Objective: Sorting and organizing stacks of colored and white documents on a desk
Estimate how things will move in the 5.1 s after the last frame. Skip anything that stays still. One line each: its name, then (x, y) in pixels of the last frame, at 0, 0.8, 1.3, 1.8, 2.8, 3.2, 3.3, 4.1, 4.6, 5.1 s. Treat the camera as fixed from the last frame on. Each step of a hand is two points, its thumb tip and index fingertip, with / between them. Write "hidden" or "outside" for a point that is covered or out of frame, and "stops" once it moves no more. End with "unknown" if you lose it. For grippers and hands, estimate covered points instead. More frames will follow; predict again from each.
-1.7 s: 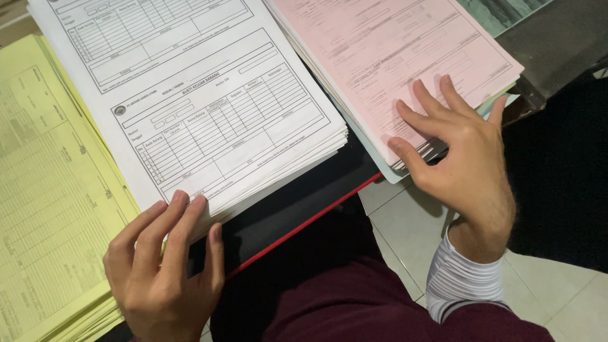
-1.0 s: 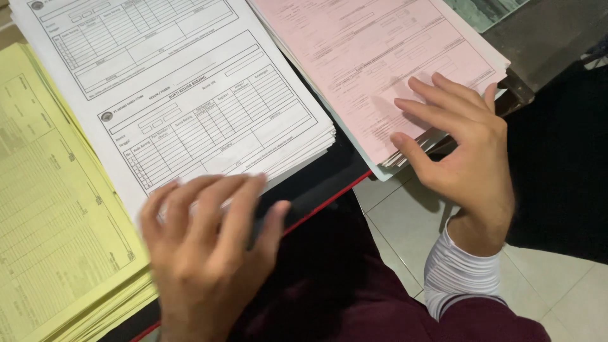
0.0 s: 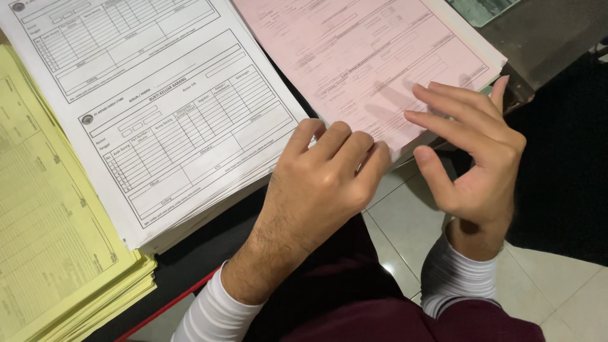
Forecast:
pink form with faint printed sections: (366, 46) (354, 40) (363, 53) (343, 60) outside outside outside outside outside outside
left hand: (360, 134)/(363, 164) (345, 110)/(357, 138) (347, 123)/(363, 144) (356, 137)/(361, 159) outside outside outside outside outside outside
right hand: (413, 143)/(405, 121) (414, 121)/(402, 120) (430, 116)/(419, 118) (395, 169)/(418, 185) (40, 326)/(45, 333) outside outside outside outside outside

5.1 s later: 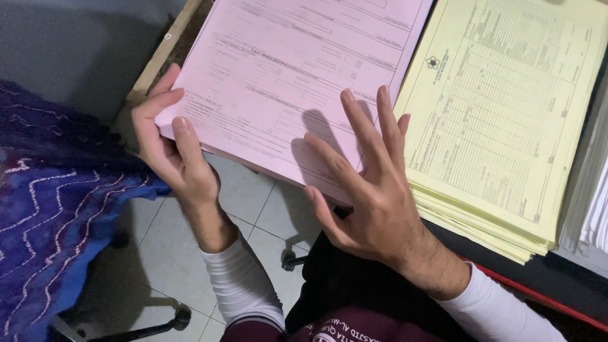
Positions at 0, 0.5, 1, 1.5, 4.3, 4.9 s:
left hand: (182, 120)/(178, 93) (180, 121)/(180, 99) (274, 191)/(265, 132) (299, 198)/(293, 142) (333, 106)/(293, 35) (330, 115)/(317, 57)
right hand: (308, 187)/(308, 140) (307, 182)/(312, 131) (299, 192)/(298, 147) (315, 191)/(319, 126) (329, 83)/outside (421, 221)/(418, 146)

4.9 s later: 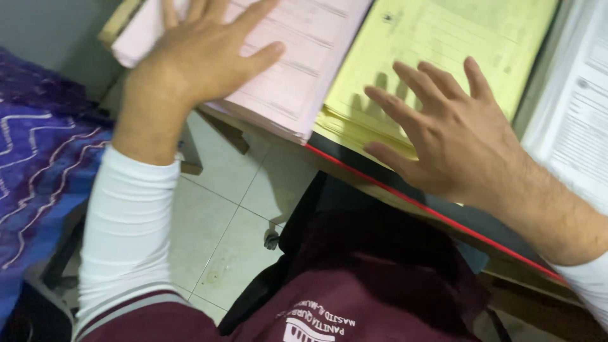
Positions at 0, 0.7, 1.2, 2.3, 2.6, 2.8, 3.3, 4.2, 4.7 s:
yellow delivery form: hidden outside outside outside outside outside outside (463, 56) (458, 56)
left hand: (282, 43)/outside (435, 136)/(449, 77) outside (582, 188)/(598, 166) outside outside outside (440, 136)/(461, 133) (447, 130)/(461, 125)
right hand: (368, 152)/(368, 83) outside outside outside outside outside outside (527, 146)/(512, 145) (515, 152)/(500, 148)

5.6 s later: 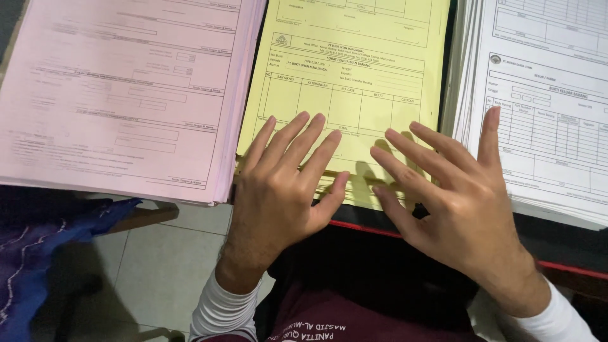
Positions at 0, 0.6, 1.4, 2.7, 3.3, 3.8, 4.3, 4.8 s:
left hand: (344, 171)/(336, 135) (335, 164)/(332, 132) (335, 159)/(333, 129) (362, 160)/(333, 94) (365, 159)/(332, 92) (376, 176)/(323, 83) (378, 175)/(325, 81) (357, 159)/(327, 82)
right hand: (373, 186)/(370, 152) (364, 164)/(348, 111) (357, 107)/(332, 8) (366, 121)/outside (346, 87)/outside (380, 181)/(314, 51) (364, 100)/outside (371, 150)/(322, 80)

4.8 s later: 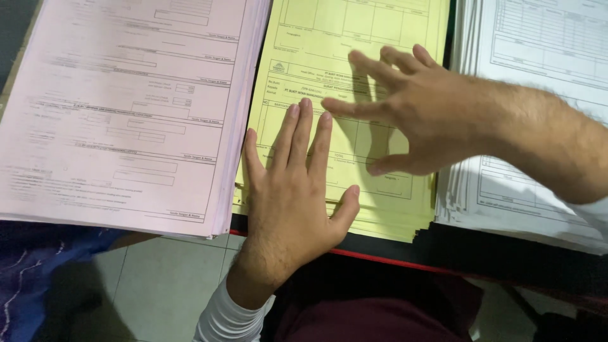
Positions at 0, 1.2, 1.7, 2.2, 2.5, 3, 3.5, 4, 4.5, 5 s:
white docket form: hidden outside outside outside outside outside (600, 120) (580, 100) (560, 94) (560, 94)
left hand: (357, 186)/(326, 110) (507, 241)/(530, 207) (493, 242)/(522, 213) (488, 236)/(517, 208) (487, 236)/(515, 209) (507, 242)/(527, 185) (528, 254)/(557, 181) (516, 222)/(549, 173) (503, 212)/(527, 175) (505, 223)/(535, 192)
right hand: (371, 175)/(321, 106) outside outside outside outside outside outside/(607, 230) (583, 229)/(571, 212) (540, 221)/(559, 200) (571, 257)/(578, 188)

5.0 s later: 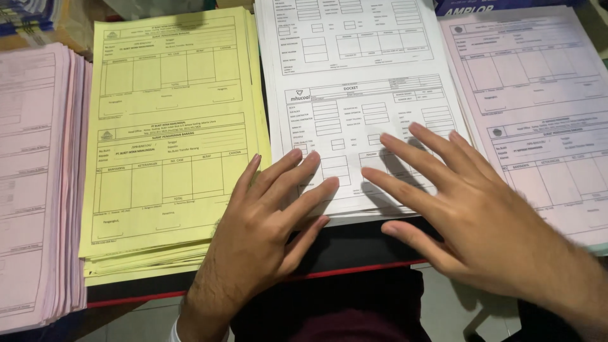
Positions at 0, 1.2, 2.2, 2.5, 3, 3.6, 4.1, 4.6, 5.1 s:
pink delivery form with tables: (541, 122) (541, 122) (541, 122) (541, 122) (541, 122) (572, 115) (547, 133) (538, 133) (569, 180)
left hand: (326, 218)/(335, 183) (326, 193)/(337, 130) (328, 71)/(332, 21) (327, 72)/(344, 24) (325, 72)/(322, 58) (510, 179)/(558, 135) outside (481, 234)/(502, 238) (505, 311)/(524, 316)
right hand: (389, 232)/(365, 169) (342, 50)/outside (366, 157)/(345, 87) (396, 243)/(365, 162) (570, 232)/(591, 182) outside outside outside outside

